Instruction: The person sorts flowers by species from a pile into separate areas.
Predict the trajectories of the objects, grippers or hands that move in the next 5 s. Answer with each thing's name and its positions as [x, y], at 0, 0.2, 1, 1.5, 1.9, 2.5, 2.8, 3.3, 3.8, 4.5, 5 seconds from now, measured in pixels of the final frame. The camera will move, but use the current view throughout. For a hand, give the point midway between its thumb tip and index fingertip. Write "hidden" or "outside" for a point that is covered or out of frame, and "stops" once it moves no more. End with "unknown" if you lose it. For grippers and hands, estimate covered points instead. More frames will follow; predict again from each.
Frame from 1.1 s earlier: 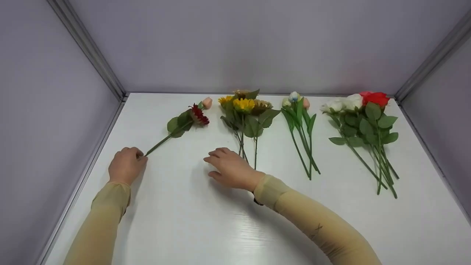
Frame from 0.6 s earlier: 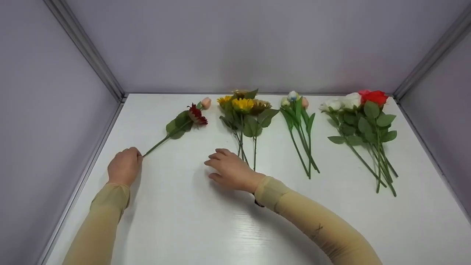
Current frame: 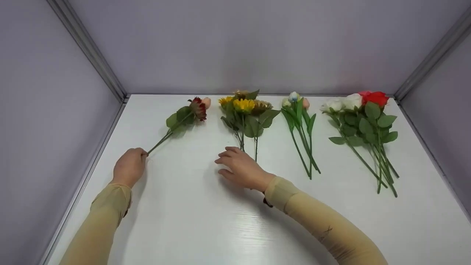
dark red sunflower: [182, 122] [179, 109] [273, 109] [279, 120] [274, 121] [264, 112] [258, 114] [254, 118] stops
left hand: [148, 155] [160, 150] [264, 162] [270, 172] [268, 175] [263, 164] [245, 163] [220, 161] [211, 155] [162, 143] [157, 146]
right hand: [219, 165] [229, 157] [269, 129] [273, 139] [270, 141] [264, 132] [261, 129] [258, 133] [261, 129] [210, 156] [205, 164]

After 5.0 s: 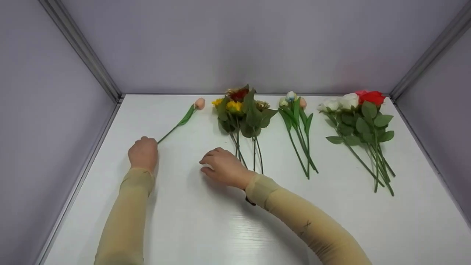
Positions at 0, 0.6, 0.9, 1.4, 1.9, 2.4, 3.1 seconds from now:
pink tulip: [177, 126] [172, 130] [180, 126] [245, 130] [279, 149] [282, 150] [309, 131]
left hand: [153, 148] [153, 155] [176, 152] [242, 161] [271, 185] [278, 184] [293, 194]
right hand: [203, 165] [214, 162] [224, 153] [252, 130] [275, 147] [280, 152] [307, 126]

